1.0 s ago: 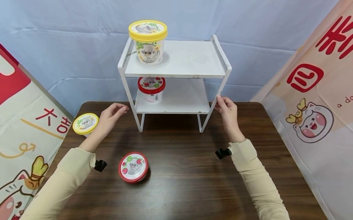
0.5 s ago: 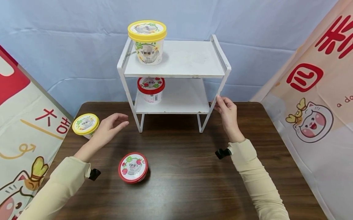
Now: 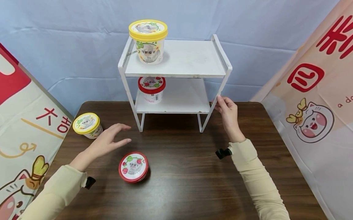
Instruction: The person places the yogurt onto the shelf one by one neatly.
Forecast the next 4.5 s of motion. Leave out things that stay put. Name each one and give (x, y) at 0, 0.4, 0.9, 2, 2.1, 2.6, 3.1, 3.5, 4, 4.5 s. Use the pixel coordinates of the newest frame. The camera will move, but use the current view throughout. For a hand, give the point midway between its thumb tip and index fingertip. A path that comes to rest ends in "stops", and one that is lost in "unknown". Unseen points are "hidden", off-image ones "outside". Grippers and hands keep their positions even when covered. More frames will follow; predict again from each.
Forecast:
yogurt cup with red lid: (133, 167) (133, 167) (133, 167) (133, 167) (133, 167) (133, 167) (134, 164) (136, 161) (141, 158) (145, 154)
left hand: (135, 135) (133, 144) (133, 155) (134, 167) (134, 167) (135, 166) (136, 164) (138, 160) (143, 156) (147, 151)

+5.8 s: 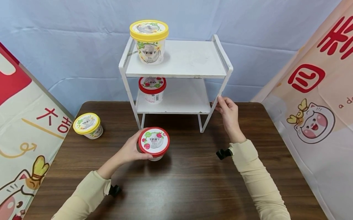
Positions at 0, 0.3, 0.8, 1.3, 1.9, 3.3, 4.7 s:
yogurt cup with red lid: (154, 143) (154, 140) (156, 134) (161, 127) (165, 121) (174, 106) (183, 96)
left hand: (156, 141) (156, 138) (158, 132) (163, 125) (166, 119) (176, 103) (184, 93)

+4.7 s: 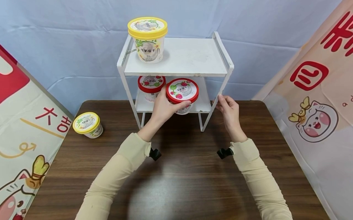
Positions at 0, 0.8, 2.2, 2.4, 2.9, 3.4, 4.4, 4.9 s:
yogurt cup with red lid: (183, 95) (186, 91) (189, 88) stops
left hand: (184, 92) (189, 88) (191, 83) (191, 83) (190, 82) (190, 82) (193, 108) (190, 119)

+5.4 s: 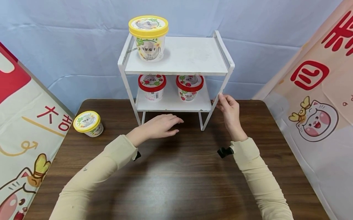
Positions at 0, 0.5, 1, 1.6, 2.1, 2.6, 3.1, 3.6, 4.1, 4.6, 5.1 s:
left hand: (184, 127) (177, 134) (168, 138) (161, 139) (155, 139) (149, 138) (142, 137) (134, 134) (127, 131) (117, 128) (108, 125)

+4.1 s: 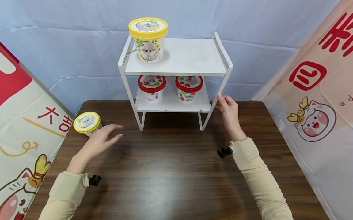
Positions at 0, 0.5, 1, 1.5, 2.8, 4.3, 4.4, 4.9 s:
left hand: (127, 132) (117, 128) (108, 125) (102, 123) (84, 120) (90, 125) stops

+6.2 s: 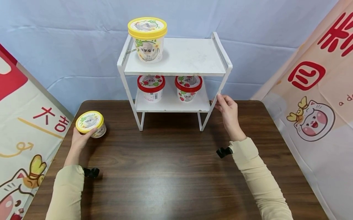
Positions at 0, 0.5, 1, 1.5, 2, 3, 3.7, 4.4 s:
yogurt cup with yellow lid: (91, 124) (95, 121) (98, 121) (102, 121) (106, 123) (114, 125) (122, 126) (131, 127)
left hand: (93, 125) (97, 122) (99, 122) (104, 124) (108, 125) (114, 127) (122, 128) (131, 129)

